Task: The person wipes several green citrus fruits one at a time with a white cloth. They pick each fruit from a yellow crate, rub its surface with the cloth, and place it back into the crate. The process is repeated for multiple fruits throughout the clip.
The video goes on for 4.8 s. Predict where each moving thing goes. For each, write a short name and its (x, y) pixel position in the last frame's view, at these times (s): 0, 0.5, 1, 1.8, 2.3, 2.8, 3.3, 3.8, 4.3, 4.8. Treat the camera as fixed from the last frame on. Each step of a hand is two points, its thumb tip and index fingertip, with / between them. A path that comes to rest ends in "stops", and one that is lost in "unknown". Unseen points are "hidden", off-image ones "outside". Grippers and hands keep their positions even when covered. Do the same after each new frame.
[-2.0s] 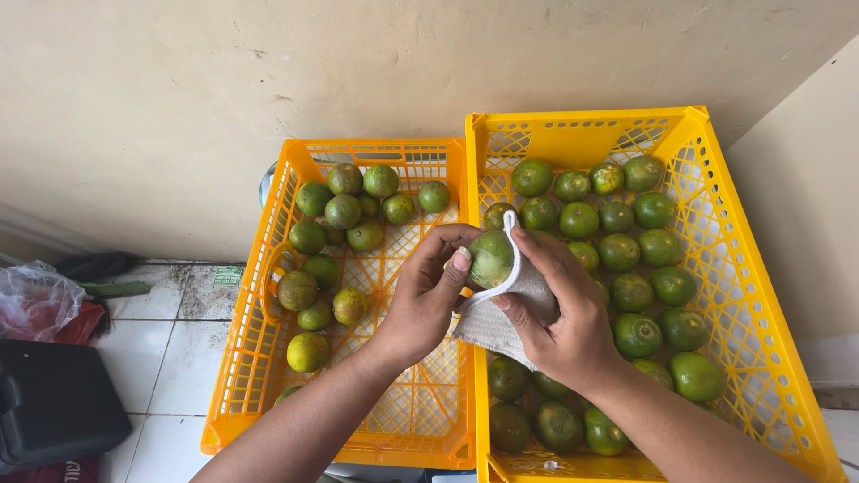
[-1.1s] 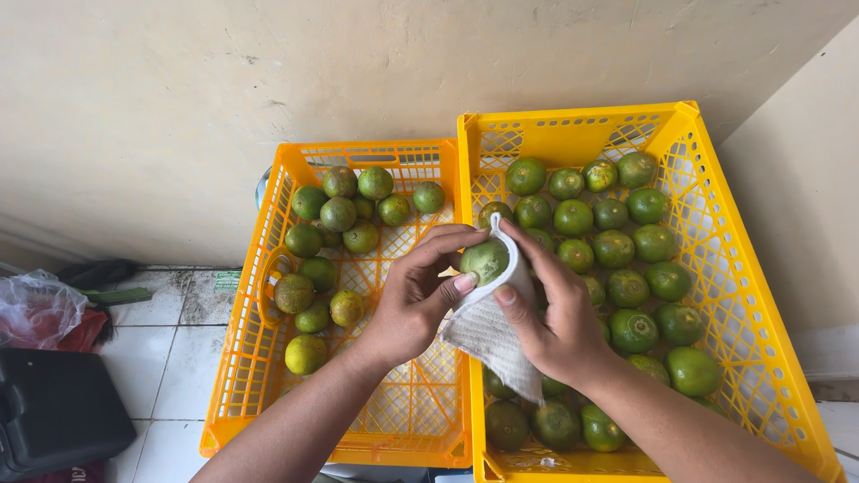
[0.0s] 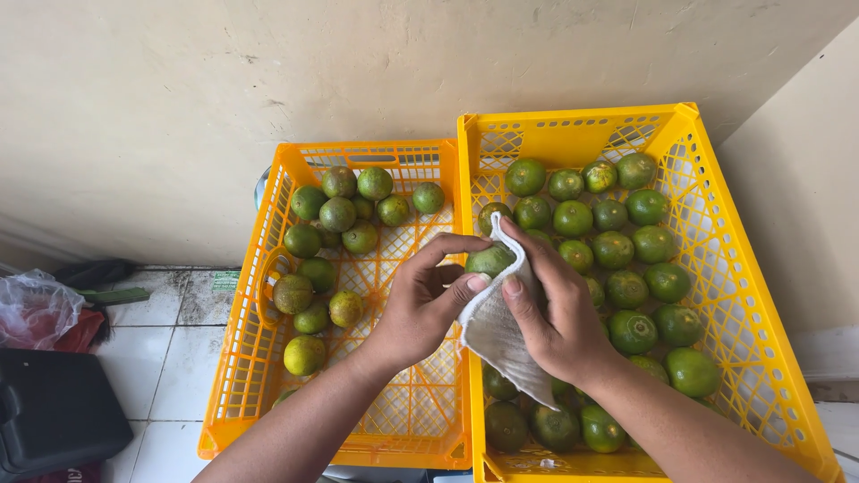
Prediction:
white cloth: (505, 329) (495, 309) (488, 309) (486, 317) (486, 323) (490, 322) (495, 330) (506, 326) (493, 308) (488, 320)
green citrus fruit: (489, 263) (484, 257) (471, 267) (476, 268) (484, 261) (479, 263) (484, 258) (492, 262) (478, 272) (490, 251)
left hand: (487, 274)/(490, 246) (467, 260)/(479, 235) (442, 244)/(467, 232) (461, 258)/(483, 243) (460, 255)/(471, 242) (454, 253)/(467, 227) (466, 261)/(475, 232) (481, 277)/(499, 241) (466, 249)/(468, 250) (465, 258)/(479, 230)
right hand: (511, 281)/(502, 216) (497, 291)/(503, 219) (484, 295)/(485, 221) (479, 303)/(487, 230) (493, 294)/(513, 229) (490, 299)/(507, 230) (498, 287)/(501, 230) (514, 271)/(500, 227) (481, 302)/(488, 240) (498, 282)/(510, 223)

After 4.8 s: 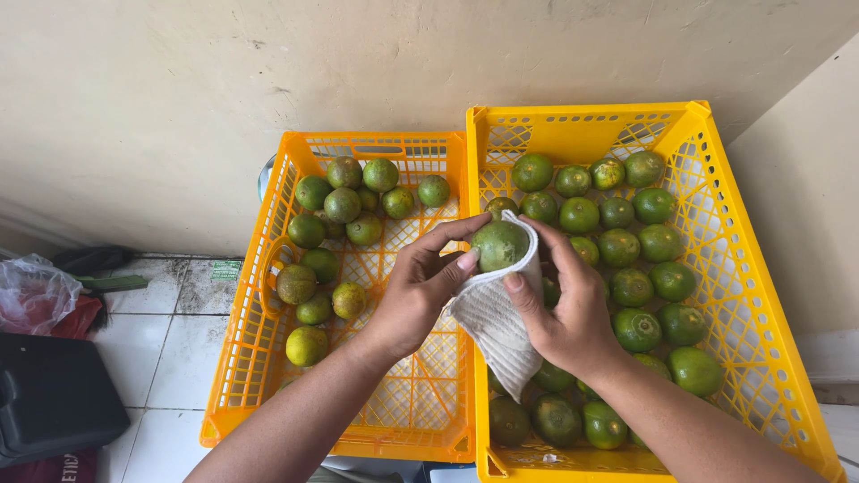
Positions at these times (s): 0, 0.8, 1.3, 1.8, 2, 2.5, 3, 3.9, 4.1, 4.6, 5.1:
white cloth: (497, 315) (498, 325) (509, 301) (502, 296) (500, 296) (495, 309) (501, 299) (497, 305) (495, 308) (496, 306) (496, 317)
green citrus fruit: (499, 246) (492, 257) (491, 257) (486, 252) (483, 257) (492, 260) (485, 256) (477, 266) (487, 261) (483, 269) (491, 263)
left hand: (474, 252)/(489, 224) (498, 268)/(481, 213) (475, 251)/(484, 237) (480, 267)/(463, 225) (455, 236)/(486, 229) (467, 245)/(494, 226) (496, 283)/(489, 230) (449, 232)/(480, 240) (474, 258)/(498, 224) (467, 246)/(487, 236) (474, 251)/(483, 236)
right hand: (508, 277)/(521, 218) (498, 286)/(509, 221) (497, 292)/(512, 224) (497, 288)/(510, 219) (497, 291)/(504, 229) (505, 283)/(505, 220) (494, 290)/(499, 225) (487, 304)/(500, 229) (491, 294)/(510, 217) (486, 304)/(495, 231) (492, 295)/(502, 223)

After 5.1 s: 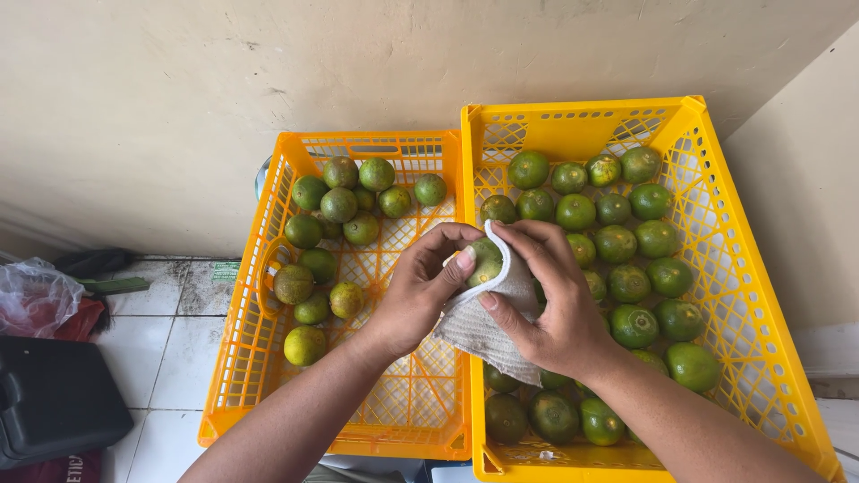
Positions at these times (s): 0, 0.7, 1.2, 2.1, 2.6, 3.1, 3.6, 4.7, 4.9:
white cloth: (489, 315) (485, 318) (490, 302) (501, 308) (493, 305) (483, 306) (465, 268) (471, 316) (464, 312)
green citrus fruit: (485, 262) (481, 254) (482, 253) (486, 247) (490, 252) (486, 260) (438, 217) (446, 236) (461, 234)
left hand: (467, 250)/(477, 234) (468, 256)/(485, 217) (466, 240)/(485, 218) (485, 264)/(481, 209) (471, 252)/(486, 224) (476, 248)/(486, 236) (422, 214)/(432, 200) (420, 223)/(433, 220) (432, 223)/(449, 212)
right hand: (485, 294)/(494, 221) (493, 286)/(502, 210) (486, 287)/(500, 213) (512, 259)/(499, 213) (507, 269)/(505, 216) (496, 277)/(499, 223) (478, 295)/(462, 241) (476, 286)/(485, 243) (486, 274)/(499, 225)

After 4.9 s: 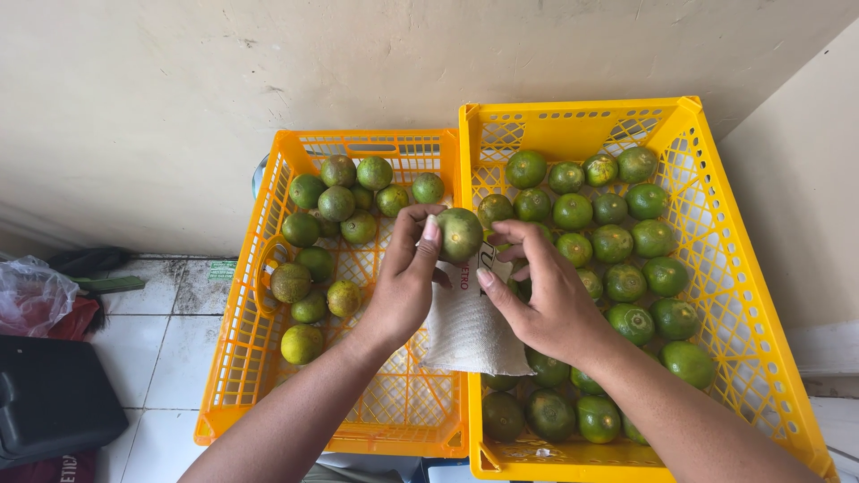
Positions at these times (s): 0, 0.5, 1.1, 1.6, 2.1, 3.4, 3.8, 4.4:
white cloth: (470, 319) (470, 319) (470, 319) (470, 319) (470, 319) (470, 319) (470, 319) (435, 303)
green citrus fruit: (458, 233) (489, 247) (530, 194) (492, 167) (492, 174) stops
yellow-green citrus fruit: (344, 298) (344, 298) (344, 298) (344, 298) (344, 298) (336, 297) (327, 267) (386, 176)
left hand: (429, 222)/(445, 211) (475, 248)/(466, 230) (454, 220)/(443, 205) (426, 204)/(421, 202) (396, 206)/(392, 203) (317, 330)/(317, 316) (318, 272)/(327, 274) (373, 165)/(389, 175)
right hand: (482, 273)/(496, 224) (492, 264)/(497, 220) (527, 213)/(545, 176) (493, 176)/(496, 150) (497, 169)/(500, 151) (351, 312)/(351, 279) (333, 291)/(328, 248) (441, 374)/(443, 273)

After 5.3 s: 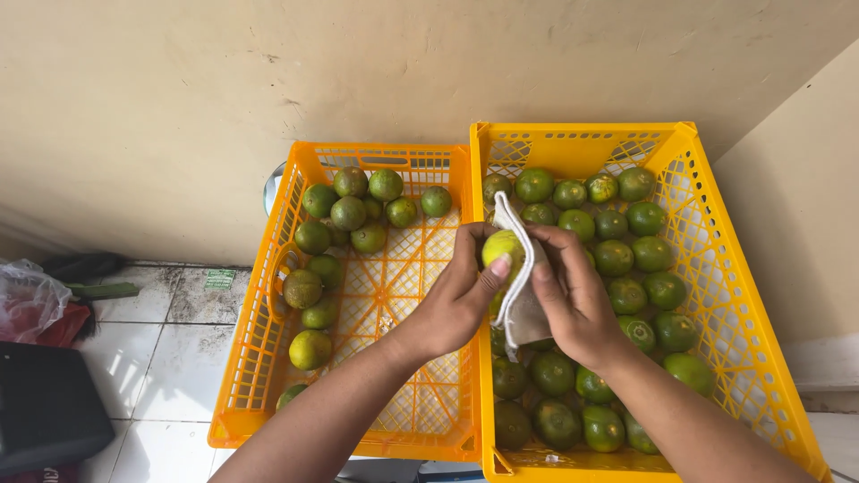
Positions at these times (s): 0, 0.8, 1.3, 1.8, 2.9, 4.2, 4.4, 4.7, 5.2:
white cloth: (521, 284) (521, 290) (524, 291) (523, 295) (522, 291) (519, 293) (524, 302) stops
left hand: (496, 251)/(499, 233) (476, 242)/(494, 243) (493, 253)/(497, 217) (508, 269)/(511, 224) (505, 262)/(505, 221) (486, 247)/(499, 232) (506, 268)/(515, 233) (514, 272)/(497, 235) (502, 261)/(510, 234)
right hand: (539, 269)/(524, 232) (521, 282)/(515, 227) (531, 263)/(529, 211) (537, 261)/(525, 214) (532, 265)/(530, 210) (504, 291)/(517, 227) (520, 280)/(527, 219) (534, 268)/(524, 216) (526, 278)/(527, 220)

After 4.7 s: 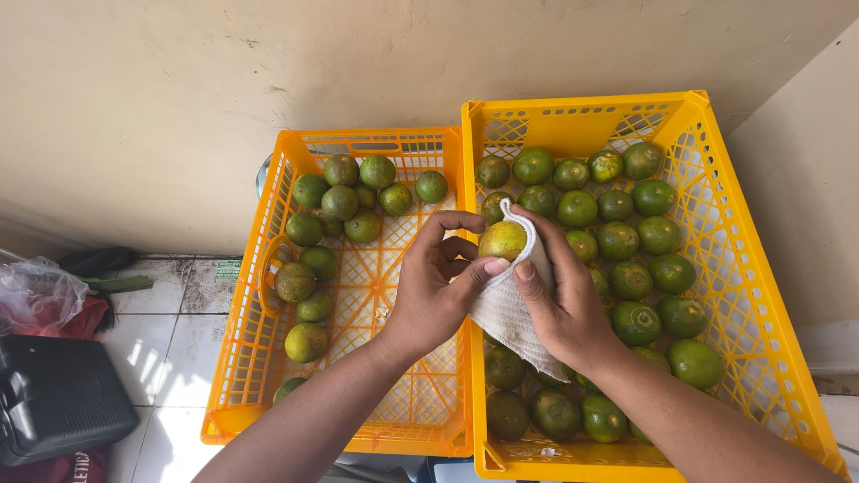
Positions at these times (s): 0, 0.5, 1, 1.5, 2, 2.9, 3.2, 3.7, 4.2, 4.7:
white cloth: (513, 303) (508, 301) (507, 290) (513, 303) (511, 285) (506, 301) (505, 294) (511, 313) (507, 298) (505, 313)
left hand: (504, 263)/(485, 223) (490, 251)/(499, 222) (481, 240)/(485, 225) (491, 254)/(501, 214) (477, 238)/(481, 214) (495, 252)/(509, 221) (473, 236)/(482, 221) (498, 265)/(506, 218) (491, 254)/(499, 226) (485, 246)/(497, 224)
right hand: (521, 259)/(513, 202) (513, 269)/(515, 207) (499, 274)/(507, 206) (530, 256)/(519, 197) (497, 275)/(515, 206) (497, 279)/(505, 209) (497, 272)/(513, 201) (529, 262)/(516, 201) (500, 277)/(518, 205) (518, 270)/(518, 203)

